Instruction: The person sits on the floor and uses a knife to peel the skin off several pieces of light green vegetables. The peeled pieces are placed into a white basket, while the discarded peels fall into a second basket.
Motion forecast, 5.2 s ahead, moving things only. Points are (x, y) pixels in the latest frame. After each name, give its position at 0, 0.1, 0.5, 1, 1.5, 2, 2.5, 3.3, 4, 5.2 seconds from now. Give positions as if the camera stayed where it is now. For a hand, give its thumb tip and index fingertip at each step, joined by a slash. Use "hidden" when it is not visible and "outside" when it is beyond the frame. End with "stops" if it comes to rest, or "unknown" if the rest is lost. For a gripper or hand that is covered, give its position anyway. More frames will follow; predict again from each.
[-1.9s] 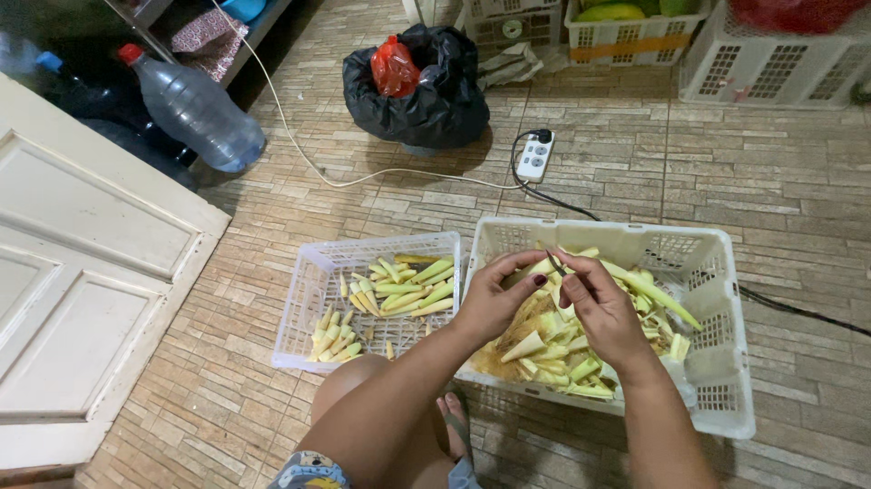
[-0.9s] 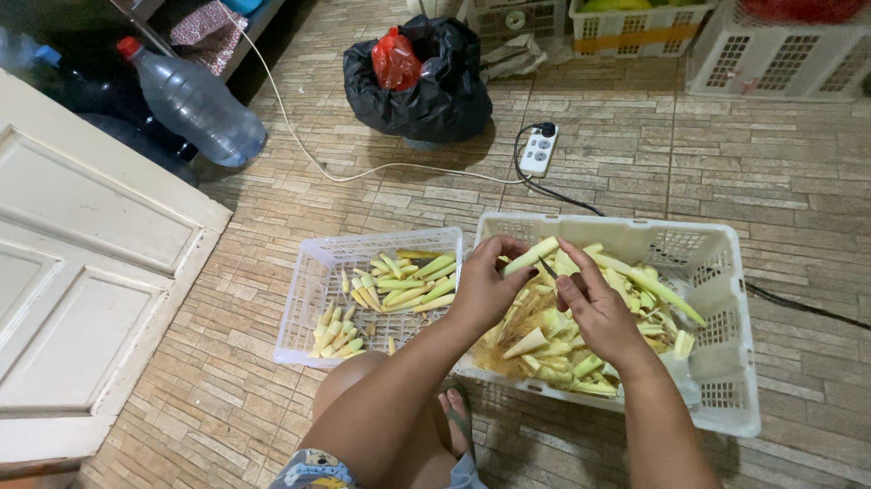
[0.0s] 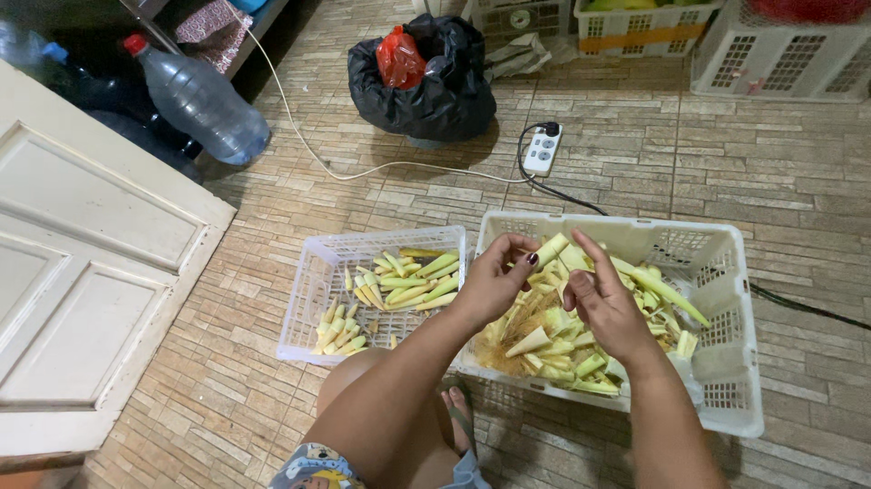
small knife with red handle: (565, 272) (561, 273) (558, 271) (573, 281) (558, 283) (549, 283) (609, 268) (617, 272) (631, 275) (588, 284)
pale yellow baby corn: (543, 254) (538, 257) (536, 257) (551, 285) (536, 249) (530, 241) (563, 269) (570, 290) (574, 288) (546, 271)
left hand: (532, 256)/(535, 245) (544, 270)/(535, 244) (540, 268)/(535, 247) (548, 273)/(558, 282) (530, 246)/(533, 234) (527, 241)/(528, 225) (560, 278)/(567, 271) (558, 268)/(566, 283) (564, 272)/(564, 298) (530, 255)/(529, 285)
right hand: (578, 273)/(577, 232) (573, 276)/(568, 236) (569, 276)/(565, 238) (582, 279)/(591, 225) (564, 266)/(550, 242) (553, 273)/(553, 242) (579, 264)/(580, 260) (592, 278)/(585, 266) (602, 278)/(596, 260) (568, 285)/(565, 273)

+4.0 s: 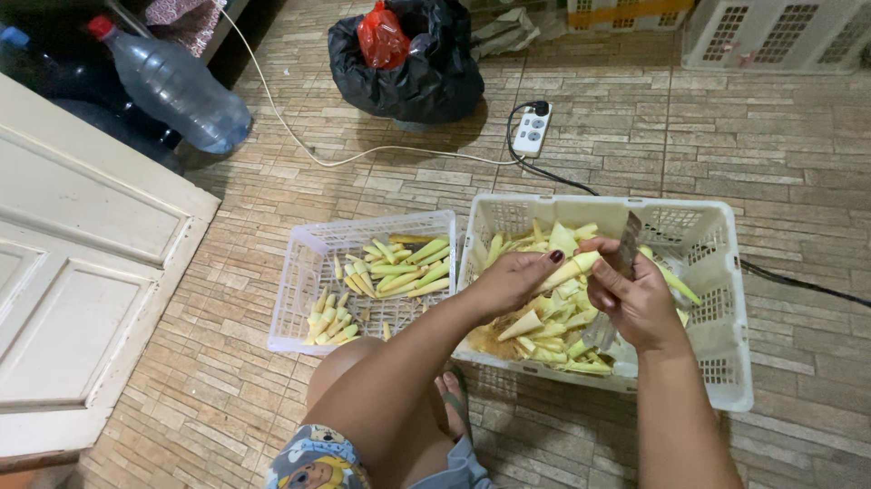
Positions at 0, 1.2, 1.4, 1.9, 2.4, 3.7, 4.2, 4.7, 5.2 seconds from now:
small knife with red handle: (623, 258) (580, 268) (627, 258) (622, 255) (588, 277) (569, 278) (647, 263) (587, 244) (577, 248)
pale yellow baby corn: (566, 272) (537, 256) (563, 240) (551, 253) (330, 302) hidden hidden hidden hidden
light green baby corn: hidden hidden hidden hidden hidden (500, 219) (547, 233) (561, 241) (563, 256)
left hand: (555, 256)/(555, 282) (521, 239)/(521, 270) (550, 313)/(520, 267) (537, 263)/(537, 260) (337, 318)/(340, 314) (502, 233)/(504, 212) (526, 212)/(535, 200) (557, 250)/(567, 230) (558, 261)/(572, 242)
right hand: (595, 262)/(588, 243) (559, 269)/(557, 257) (592, 258)/(594, 246) (584, 259)/(594, 246) (563, 282)/(567, 279) (577, 243)/(550, 224) (671, 240)/(620, 227) (599, 255)/(582, 225) (592, 261)/(575, 242)

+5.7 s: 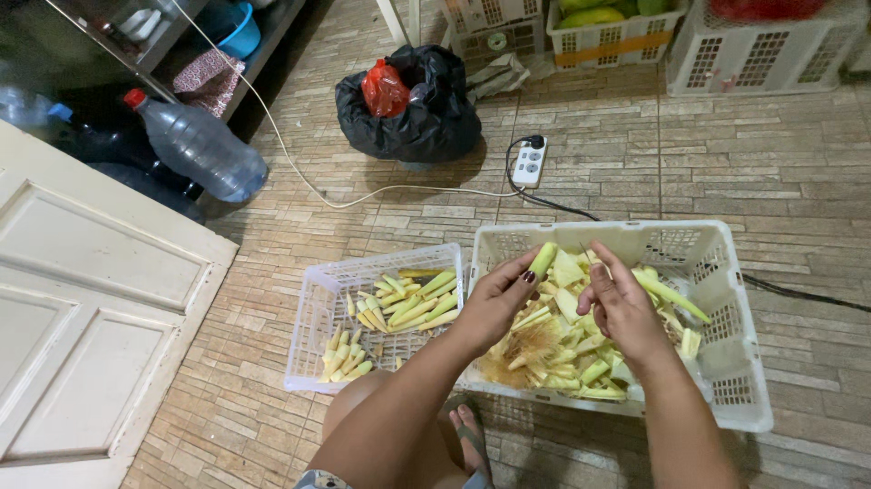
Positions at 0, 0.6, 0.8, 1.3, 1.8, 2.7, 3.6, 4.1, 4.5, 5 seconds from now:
small knife with red handle: (593, 269) (614, 274) (620, 276) (621, 272) (621, 275) (599, 276) (611, 281) (598, 286) (619, 280) (569, 280)
light green baby corn: (540, 264) (560, 282) (556, 288) (551, 299) (555, 301) (549, 279) (572, 292) (571, 309) (579, 298) (544, 267)
left hand: (531, 273)/(541, 248) (565, 304)/(565, 270) (553, 297)/(558, 275) (542, 284)/(559, 279) (552, 290)/(562, 288) (540, 274)/(541, 273) (509, 258)/(510, 258) (508, 254)/(510, 254) (558, 307)/(537, 262) (543, 280)/(545, 255)
right hand: (597, 263)/(593, 245) (569, 285)/(578, 279) (577, 285)/(584, 280) (574, 282)/(584, 260) (581, 292)/(588, 277) (555, 284)/(570, 268) (580, 283)/(582, 266) (572, 296)/(572, 279) (583, 293)/(590, 271) (582, 282)/(574, 243)

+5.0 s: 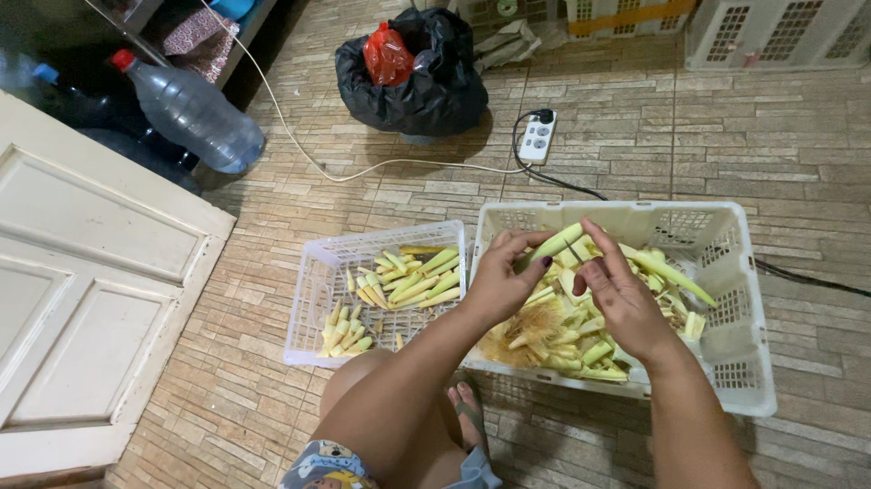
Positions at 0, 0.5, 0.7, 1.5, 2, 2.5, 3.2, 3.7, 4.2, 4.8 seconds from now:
small knife with red handle: (578, 261) (563, 262) (565, 262) (560, 264) (560, 263) (566, 280) (566, 268) (566, 273) (560, 270) (555, 266)
light green baby corn: (553, 246) (547, 244) (552, 248) (541, 244) (545, 246) (550, 283) (548, 249) (546, 272) (536, 241) (536, 237)
left hand: (550, 260)/(553, 233) (545, 255)/(538, 239) (548, 261)/(544, 245) (546, 257)/(533, 238) (545, 258)/(538, 243) (549, 272)/(558, 286) (541, 254)/(548, 255) (548, 263)/(559, 271) (535, 241)/(537, 225) (535, 240)/(536, 222)
right hand: (593, 263)/(585, 222) (579, 267)/(582, 217) (579, 270)/(586, 218) (574, 270)/(578, 220) (573, 268)/(578, 221) (576, 281)/(595, 217) (581, 273)/(578, 221) (581, 276)/(582, 224) (568, 260)/(549, 237) (563, 262)/(566, 224)

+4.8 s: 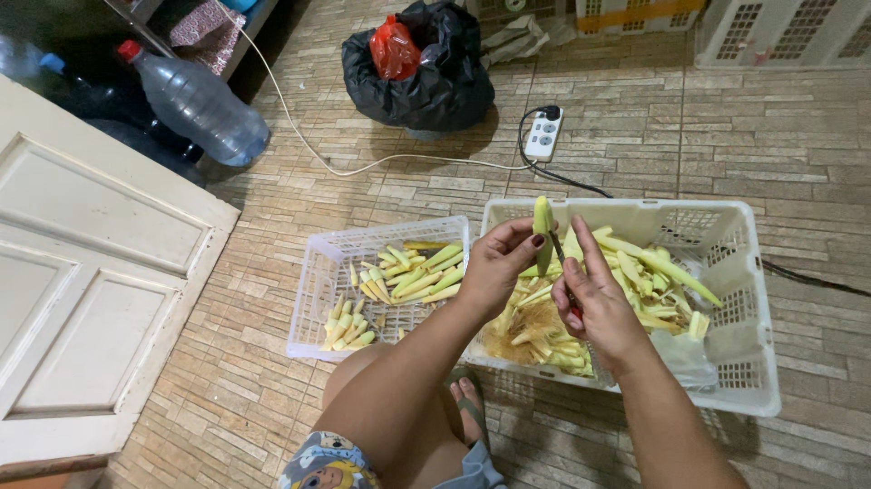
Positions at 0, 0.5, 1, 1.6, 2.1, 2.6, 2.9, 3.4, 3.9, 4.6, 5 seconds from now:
small knife with red handle: (562, 262) (545, 280) (645, 257) (650, 260) (648, 255) (640, 258) (646, 256) stops
light green baby corn: (543, 234) (512, 195) (585, 270) (583, 286) (587, 271) (596, 267) stops
left hand: (542, 236)/(543, 218) (509, 196)/(514, 177) (583, 275)/(590, 271) (589, 275)/(592, 281) (586, 266)/(588, 272) (578, 270)/(575, 271) (582, 262)/(574, 264) (578, 259)/(566, 281) (591, 284)/(584, 275) (576, 268)/(578, 257) (575, 273)/(580, 262)
right hand: (570, 258)/(574, 220) (549, 279)/(557, 244) (605, 251)/(610, 250) (622, 257)/(609, 245) (611, 254)/(615, 251) (606, 261)/(603, 248) (616, 260)/(606, 246) (619, 256)/(611, 250) (606, 260)/(609, 241) (609, 258)/(610, 248) (614, 255)/(614, 250)

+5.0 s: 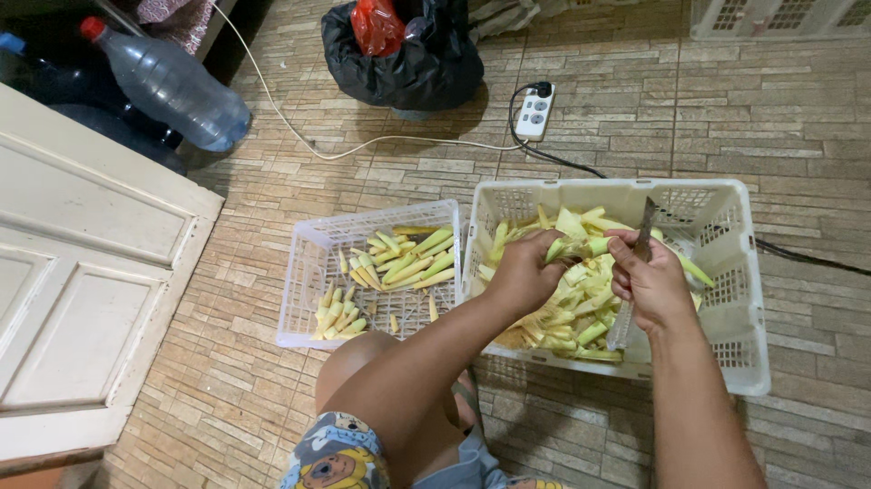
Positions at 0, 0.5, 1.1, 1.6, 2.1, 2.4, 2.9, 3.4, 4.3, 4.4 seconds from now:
small knife with red handle: (642, 244) (711, 235) (630, 248) (659, 256) (656, 256) (690, 242) (631, 250) (667, 245) (581, 261) (583, 265)
light green baby corn: (591, 247) (653, 237) (602, 269) (605, 248) (601, 255) (612, 246) (582, 239) (623, 215) (333, 305) hidden
left hand: (567, 259)/(573, 248) (559, 313)/(555, 259) (583, 288)/(567, 284) (569, 275)/(560, 276) (599, 273)/(603, 253) (589, 258)/(591, 267) (557, 216)/(559, 228) (561, 276)/(559, 279) (346, 305)/(348, 301) (364, 324)/(353, 310)
right hand: (607, 239)/(607, 234) (666, 240)/(675, 229) (601, 267)/(605, 250) (615, 252)/(623, 242) (612, 251)/(620, 244) (643, 237)/(649, 236) (599, 244)/(596, 240) (639, 226)/(637, 226) (558, 261)/(557, 255) (560, 265)/(561, 258)

